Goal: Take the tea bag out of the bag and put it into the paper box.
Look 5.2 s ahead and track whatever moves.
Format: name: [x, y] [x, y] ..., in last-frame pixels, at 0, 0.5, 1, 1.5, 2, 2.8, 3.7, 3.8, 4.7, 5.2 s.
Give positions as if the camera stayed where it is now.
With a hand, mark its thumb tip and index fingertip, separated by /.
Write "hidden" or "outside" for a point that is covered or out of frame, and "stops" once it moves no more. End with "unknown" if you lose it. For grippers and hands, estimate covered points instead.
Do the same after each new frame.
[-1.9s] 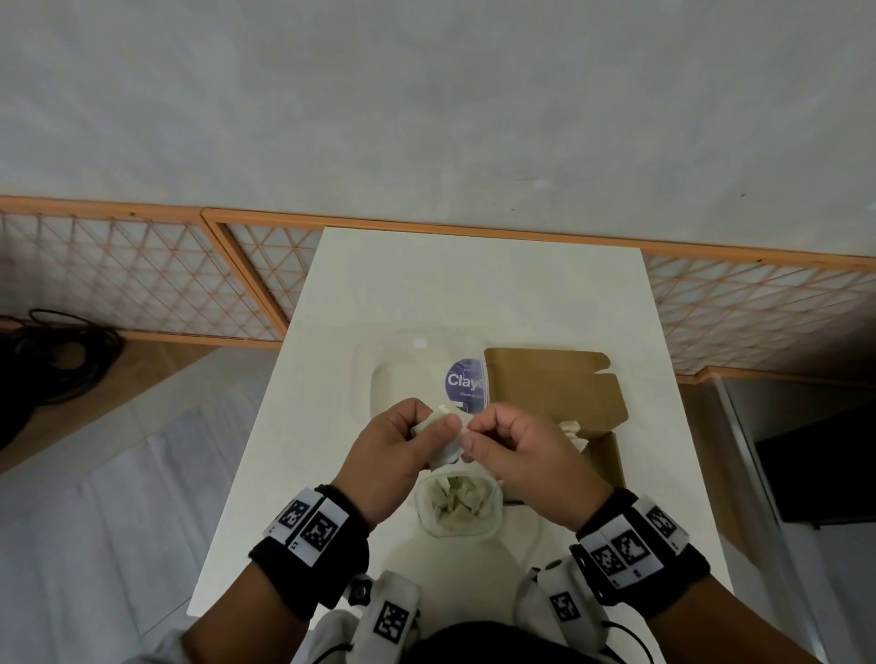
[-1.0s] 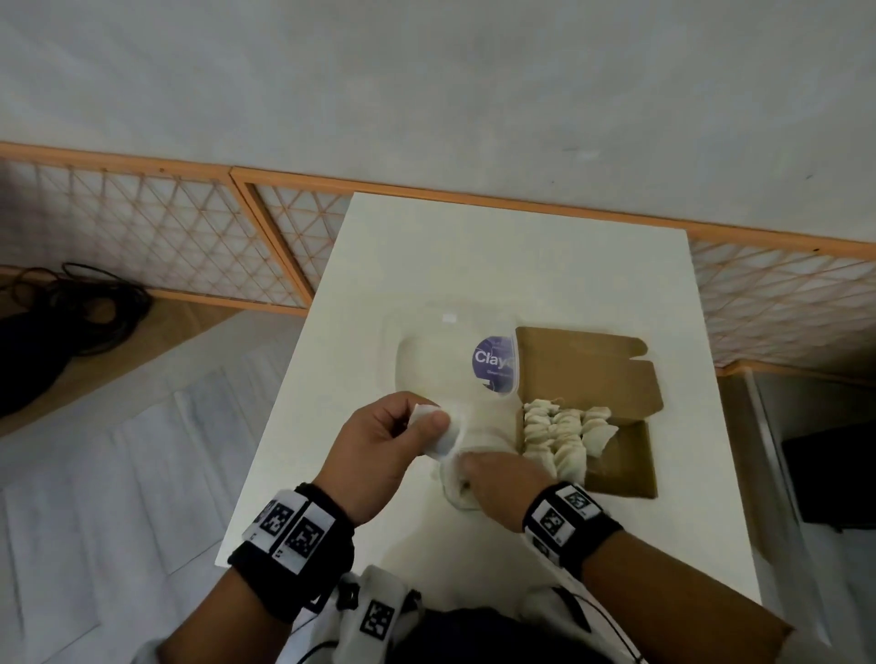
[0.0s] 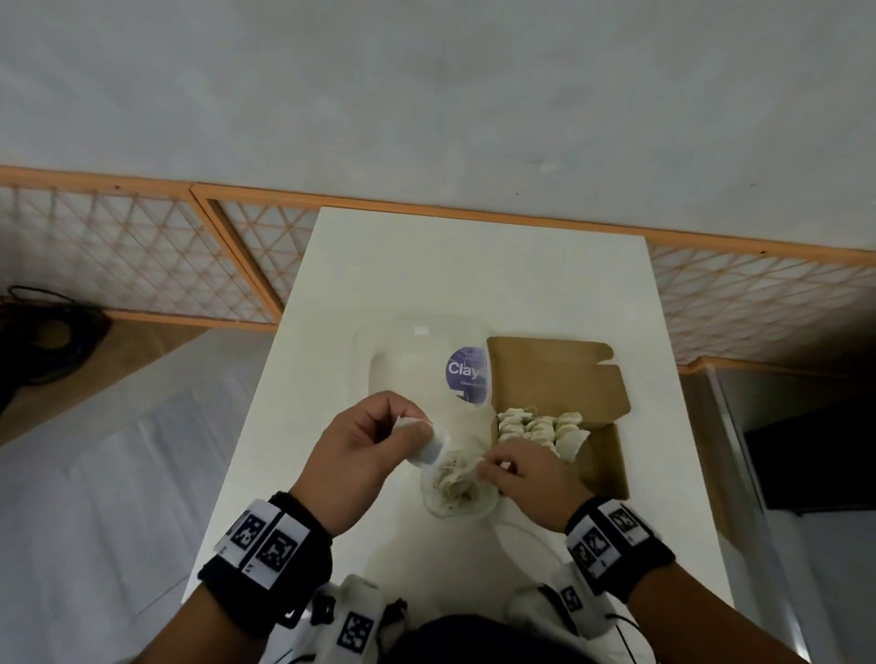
white tea bag: [422, 445] [440, 466] [466, 460] [501, 452] [512, 447] [433, 456] [448, 442] [464, 449] [450, 491] [498, 460]
white tea bag: hidden [478, 459] [486, 435] [517, 401] [522, 416] hidden hidden hidden hidden hidden
white tea bag: hidden hidden hidden hidden hidden hidden [509, 416] [511, 416] [467, 455] [511, 390]
left hand: [423, 429]/[419, 436] [436, 451]/[433, 456] [477, 463]/[474, 467] [495, 431]/[495, 435] [519, 442]/[514, 441] [423, 437]/[430, 435] [443, 420]/[448, 423] [463, 424]/[467, 428] [442, 476]/[450, 480] [488, 430]/[499, 426]
right hand: [477, 463]/[481, 478] [491, 452]/[492, 453] [490, 432]/[482, 386] [542, 402]/[537, 355] [545, 400]/[527, 362] [475, 474]/[468, 472] [520, 402]/[527, 429] [522, 402]/[530, 428] [495, 463]/[481, 444] [543, 430]/[525, 418]

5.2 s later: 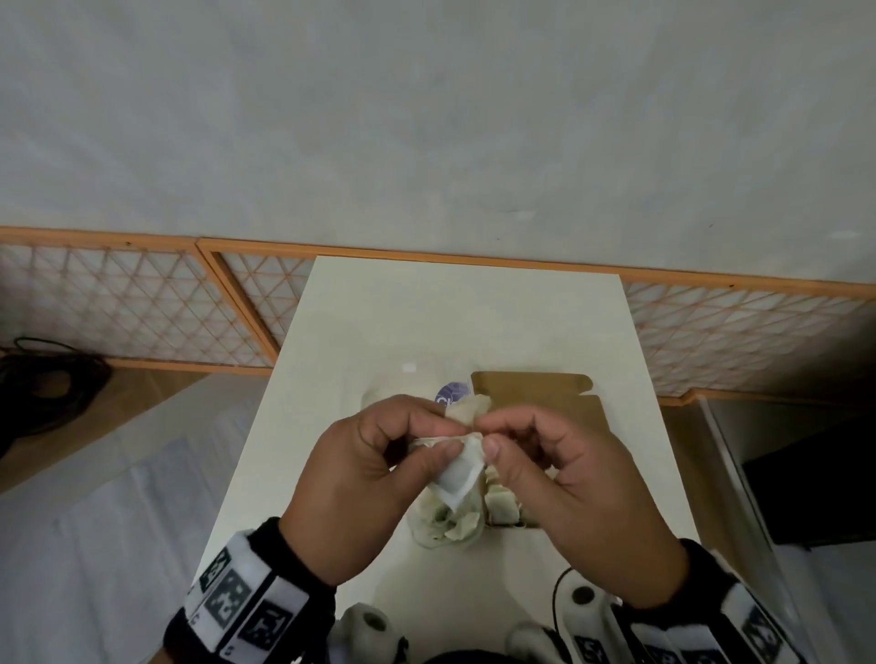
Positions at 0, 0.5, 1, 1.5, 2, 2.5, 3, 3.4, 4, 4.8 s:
white tea bag: [457, 472] [464, 478] [475, 489] [481, 451] [494, 425] [512, 407] [598, 454] [565, 495] [557, 472] [560, 471]
white tea bag: [468, 409] [481, 416] [506, 434] [507, 393] hidden hidden hidden hidden hidden hidden
left hand: [450, 446]/[460, 443] [455, 443]/[465, 432] [473, 456]/[482, 454] [472, 417]/[480, 409] [484, 403]/[492, 396] [511, 394]/[516, 376] [453, 471]/[453, 462] [414, 525]/[417, 515] [419, 518]/[426, 511] [418, 501]/[441, 468]
right hand: [495, 443]/[479, 434] [497, 437]/[490, 453] [542, 364]/[529, 368] [531, 379]/[504, 362] [519, 396]/[498, 409] [520, 414]/[515, 426] [603, 459]/[609, 472] [573, 497]/[594, 499] [562, 469]/[567, 464] [448, 491]/[450, 493]

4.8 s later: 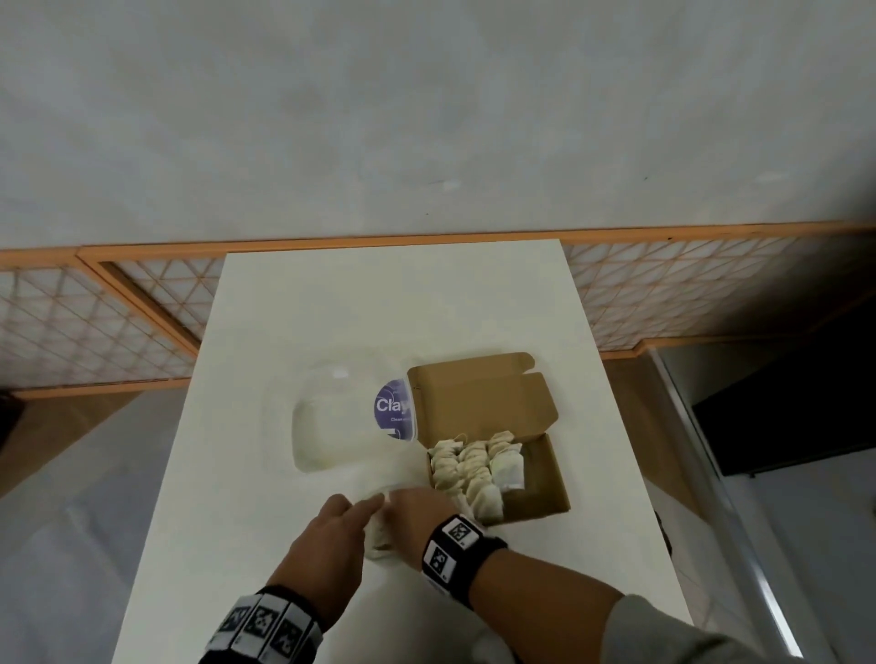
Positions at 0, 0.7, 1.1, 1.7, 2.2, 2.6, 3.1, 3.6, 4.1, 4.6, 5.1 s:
white tea bag: hidden [377, 461] [364, 466] [338, 474] [301, 500] [296, 483] [289, 479] [274, 493] [299, 456] [292, 403] [108, 499]
white tea bag: hidden hidden [395, 520] [420, 501] [405, 487] hidden hidden hidden [392, 421] [378, 418] [391, 418]
white tea bag: hidden hidden hidden hidden hidden [368, 596] [368, 574] [367, 545] [365, 504] [346, 476] [366, 481]
left hand: [354, 532]/[378, 489] [343, 507]/[347, 472] [372, 484]/[362, 426] [321, 468]/[302, 486] [302, 472]/[301, 456] [286, 457]/[285, 429] [277, 444]/[277, 418] [263, 437]/[286, 418] [304, 427]/[316, 424] [276, 405]/[261, 414] [66, 506]/[124, 461]
right hand: [390, 509]/[396, 507] [397, 467]/[402, 488] [388, 480]/[372, 503] [400, 444]/[394, 463] [394, 450]/[374, 460] [328, 522]/[327, 525] [288, 524]/[284, 507] [321, 458]/[317, 491] [319, 350]/[321, 397] [323, 367]/[322, 390] [326, 382]/[340, 397]

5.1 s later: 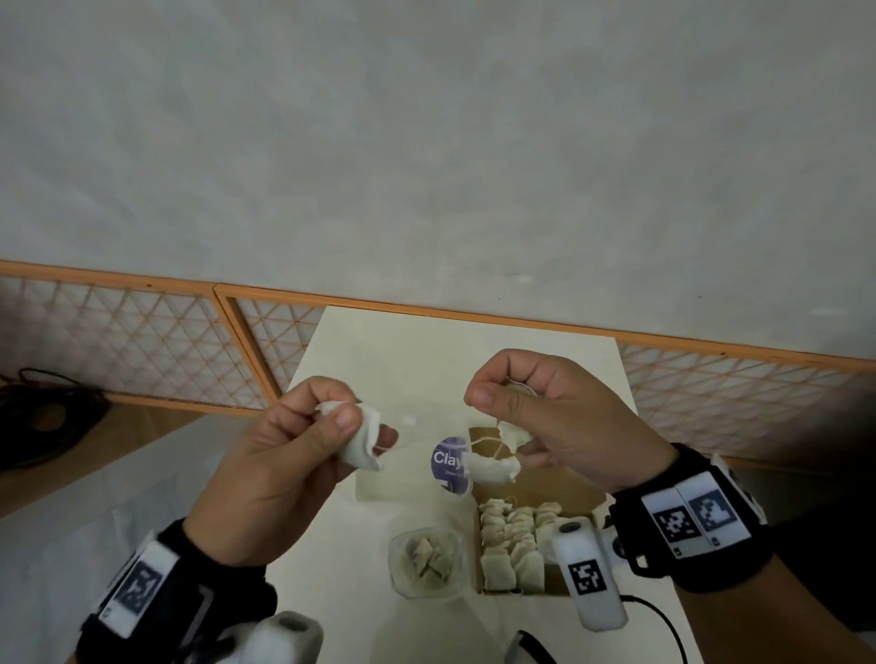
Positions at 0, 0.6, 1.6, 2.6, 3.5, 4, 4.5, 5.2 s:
white tea bag: [356, 433] [468, 503] [514, 535] [450, 498] [440, 501] [462, 499] [430, 485] [470, 477]
white tea bag: [515, 427] [531, 418] [549, 423] [581, 463] [477, 458] [507, 465] [506, 448] [492, 435]
white tea bag: [491, 468] [497, 469] [545, 512] [444, 456] hidden hidden hidden hidden
left hand: [355, 424]/[352, 417] [481, 498]/[488, 406] [535, 519]/[558, 455] [462, 487]/[459, 459] [457, 490]/[437, 418] [452, 478]/[459, 478] [431, 471]/[436, 429] [465, 455]/[472, 447]
right hand: [475, 393]/[479, 407] [487, 378]/[488, 394] [505, 376]/[500, 386] [557, 423]/[556, 437] [494, 446]/[496, 463] [481, 471]/[485, 486] [519, 458]/[489, 432] [500, 443]/[503, 394]

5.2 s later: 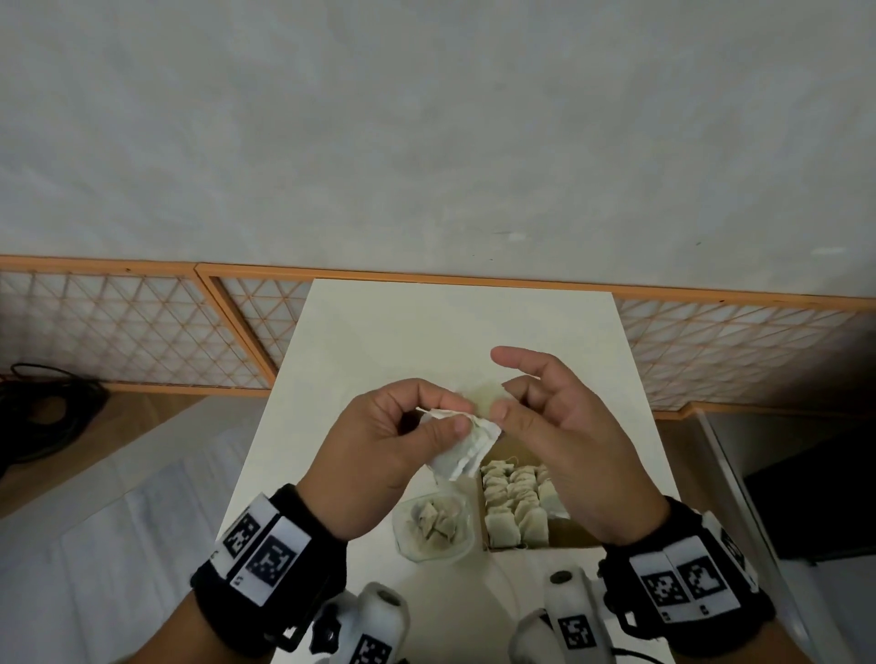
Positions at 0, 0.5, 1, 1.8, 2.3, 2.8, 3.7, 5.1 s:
white tea bag: [463, 445] [492, 439] [505, 436] [621, 464] [556, 518] stops
left hand: [458, 422]/[465, 413] [487, 434]/[492, 426] [505, 415]/[509, 408] [471, 470]/[467, 451] [416, 541]/[416, 534] [436, 524]/[441, 516] [446, 511]/[443, 506] [429, 448]/[429, 454]
right hand: [494, 407]/[495, 356] [505, 410]/[516, 388] [537, 425]/[530, 386] [634, 469]/[631, 468] [567, 512]/[578, 518] [498, 526]/[492, 529] [459, 575]/[439, 537] [465, 454]/[462, 453]

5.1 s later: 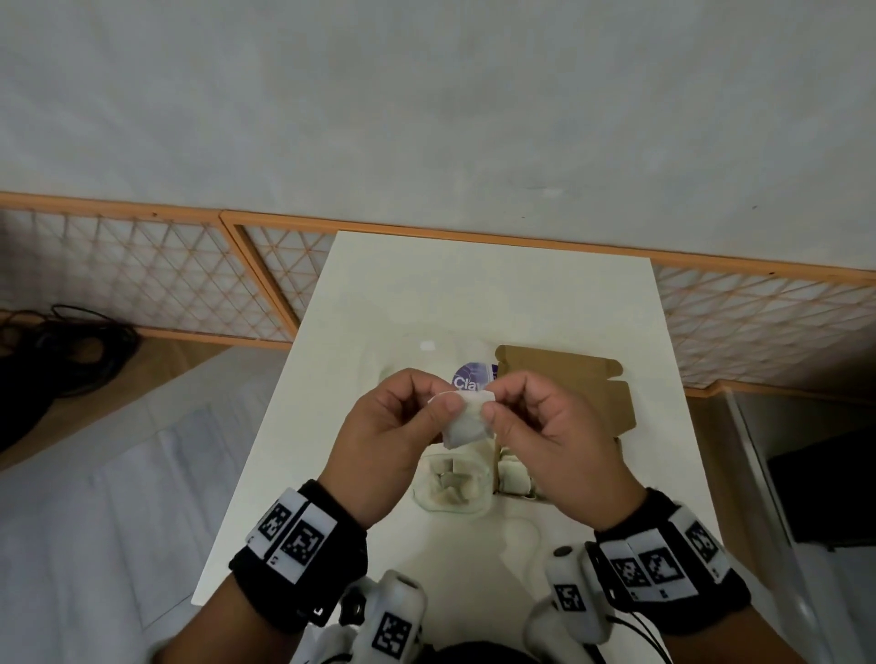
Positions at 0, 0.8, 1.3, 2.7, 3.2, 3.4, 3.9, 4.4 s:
white tea bag: [467, 418] [402, 438] [376, 446] [604, 460] [605, 484] [598, 476] [575, 431] [544, 396]
white tea bag: hidden hidden hidden [577, 433] [610, 416] [602, 408] [570, 366] [559, 373]
left hand: [454, 398]/[453, 405] [392, 440]/[382, 449] [368, 430]/[360, 440] [607, 447]/[604, 448] [602, 459]/[607, 467] [595, 449]/[599, 464] [573, 422]/[581, 428] [549, 381]/[540, 375]
right hand: [491, 407]/[488, 407] [448, 484]/[441, 477] [450, 475]/[451, 482] [694, 271]/[688, 283] [707, 242]/[701, 249] [661, 297]/[662, 275] [590, 370]/[576, 381] [578, 376]/[566, 398]

